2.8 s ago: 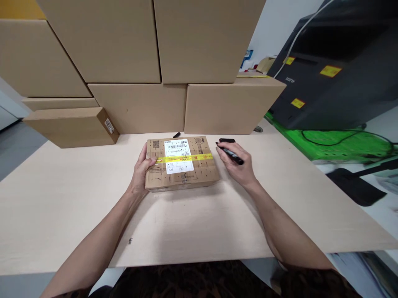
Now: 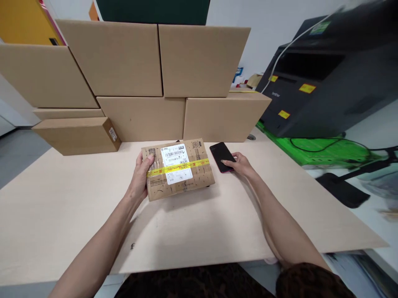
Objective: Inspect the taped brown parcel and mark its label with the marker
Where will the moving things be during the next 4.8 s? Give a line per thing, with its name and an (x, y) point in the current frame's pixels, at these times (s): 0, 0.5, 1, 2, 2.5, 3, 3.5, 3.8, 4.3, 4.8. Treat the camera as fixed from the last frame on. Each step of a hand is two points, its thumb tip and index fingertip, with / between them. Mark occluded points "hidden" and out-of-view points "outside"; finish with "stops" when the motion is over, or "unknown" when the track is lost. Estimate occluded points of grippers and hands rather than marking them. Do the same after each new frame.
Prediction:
brown parcel with yellow tape and white label: (178, 169) (175, 167) (175, 166) (170, 167) (170, 167) (176, 167) stops
black smartphone with pink-red edge: (223, 156) (239, 135) (240, 155) (209, 172) (213, 169) (233, 155) (226, 158) stops
right hand: (219, 160)/(229, 156) (242, 142)/(244, 133) (243, 163)/(248, 149) (212, 183)/(211, 168) (212, 181)/(212, 166) (237, 154)/(239, 158) (228, 157)/(235, 159) (232, 166)/(240, 164) (244, 168)/(246, 164) (248, 169)/(251, 167)

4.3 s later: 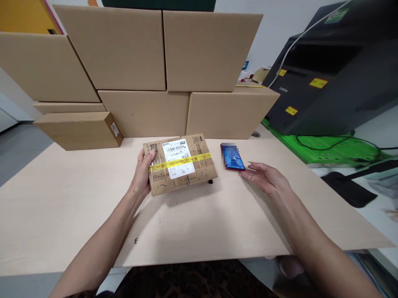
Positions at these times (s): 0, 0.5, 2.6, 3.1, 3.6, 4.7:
brown parcel with yellow tape and white label: (180, 164) (181, 164) (195, 147) (198, 161) (195, 162) (191, 159)
left hand: (155, 149)/(152, 147) (156, 149)/(152, 147) (160, 169)/(160, 144) (170, 167)/(170, 148) (161, 170)/(166, 148) (175, 206)/(176, 171)
right hand: (247, 166)/(250, 161) (251, 167)/(255, 164) (215, 159)/(215, 142) (212, 167)/(215, 144) (210, 181)/(214, 146) (224, 149)/(220, 149)

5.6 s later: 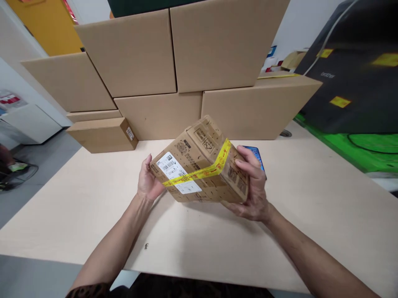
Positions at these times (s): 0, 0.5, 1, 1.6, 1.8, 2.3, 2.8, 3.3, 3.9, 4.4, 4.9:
brown parcel with yellow tape and white label: (200, 164) (194, 164) (181, 167) (172, 157) (187, 161) (190, 167) (199, 165) (193, 184) (188, 200) (202, 193) (207, 189)
left hand: (151, 153)/(164, 151) (152, 154)/(149, 143) (153, 156)/(158, 156) (159, 172)/(128, 142) (162, 176)/(133, 145) (187, 205)/(186, 202) (199, 207)/(201, 179) (163, 164)/(161, 145) (159, 161)/(158, 154) (161, 153)/(166, 159) (165, 157)/(168, 160)
right hand: (221, 206)/(236, 162) (220, 180)/(232, 142) (206, 199)/(210, 183) (207, 195)/(207, 162) (216, 177)/(208, 163) (242, 151)/(216, 164) (226, 163)/(221, 159) (222, 181)/(217, 164) (222, 187)/(214, 165) (223, 171)/(213, 162) (224, 166)/(209, 171)

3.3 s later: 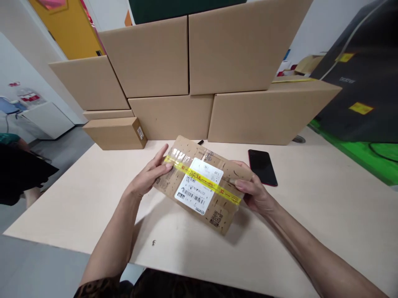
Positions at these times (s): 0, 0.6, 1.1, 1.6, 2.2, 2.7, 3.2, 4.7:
brown parcel with yellow tape and white label: (202, 184) (197, 199) (211, 193) (216, 190) (221, 185) (230, 183) (224, 174) (212, 188)
left hand: (173, 163)/(171, 144) (170, 160)/(169, 153) (173, 152)/(175, 158) (176, 156)/(178, 160) (179, 156)/(181, 162) unknown
right hand: (232, 182)/(226, 166) (233, 188)/(224, 167) (233, 173)/(222, 164) (234, 168)/(217, 173) (243, 157)/(220, 166) (255, 169)/(232, 165) (255, 167)/(232, 166) (255, 161)/(244, 156)

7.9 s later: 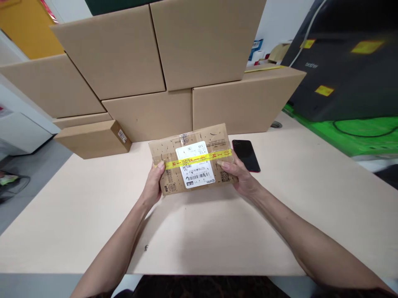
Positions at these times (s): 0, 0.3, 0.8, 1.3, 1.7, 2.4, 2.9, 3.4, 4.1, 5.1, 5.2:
brown parcel with yellow tape and white label: (193, 160) (194, 159) (198, 151) (190, 154) (193, 172) (199, 157) (192, 159) (196, 154) (195, 151) (188, 155) (185, 152)
left hand: (164, 160)/(170, 154) (164, 162)/(166, 149) (173, 176)/(163, 147) (150, 158)/(163, 153) (149, 153)/(163, 154) (142, 160)/(167, 150) (158, 161)/(166, 151) (168, 165)/(168, 148) (167, 171)/(163, 147) (171, 170)/(158, 148) (172, 172)/(150, 145)
right hand: (219, 163)/(215, 145) (218, 162)/(217, 145) (230, 148)/(215, 146) unknown

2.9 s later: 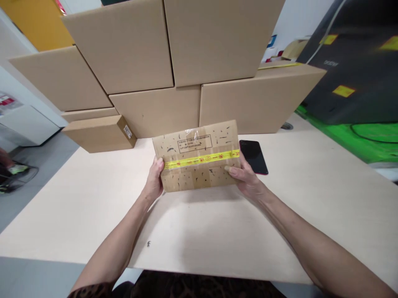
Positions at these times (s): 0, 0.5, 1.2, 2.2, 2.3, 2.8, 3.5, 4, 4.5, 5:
brown parcel with yellow tape and white label: (198, 157) (202, 152) (201, 149) (194, 153) (191, 150) (193, 156) (212, 166) (211, 161) (217, 151) (210, 143)
left hand: (163, 158)/(172, 148) (174, 162)/(173, 146) (172, 168)/(169, 144) (176, 168)/(163, 145) (177, 170)/(156, 141) (184, 187)/(177, 167) (192, 192)/(201, 188) (199, 187)/(161, 148) (185, 177)/(182, 150) (196, 189)/(159, 147)
right hand: (226, 167)/(223, 145) (228, 157)/(223, 151) (231, 153)/(220, 152) (220, 170)/(217, 146) (220, 169)/(217, 146) (240, 147)/(216, 150) (230, 154)/(223, 152) (236, 150)/(227, 150) (234, 163)/(232, 143) (234, 161)/(232, 152)

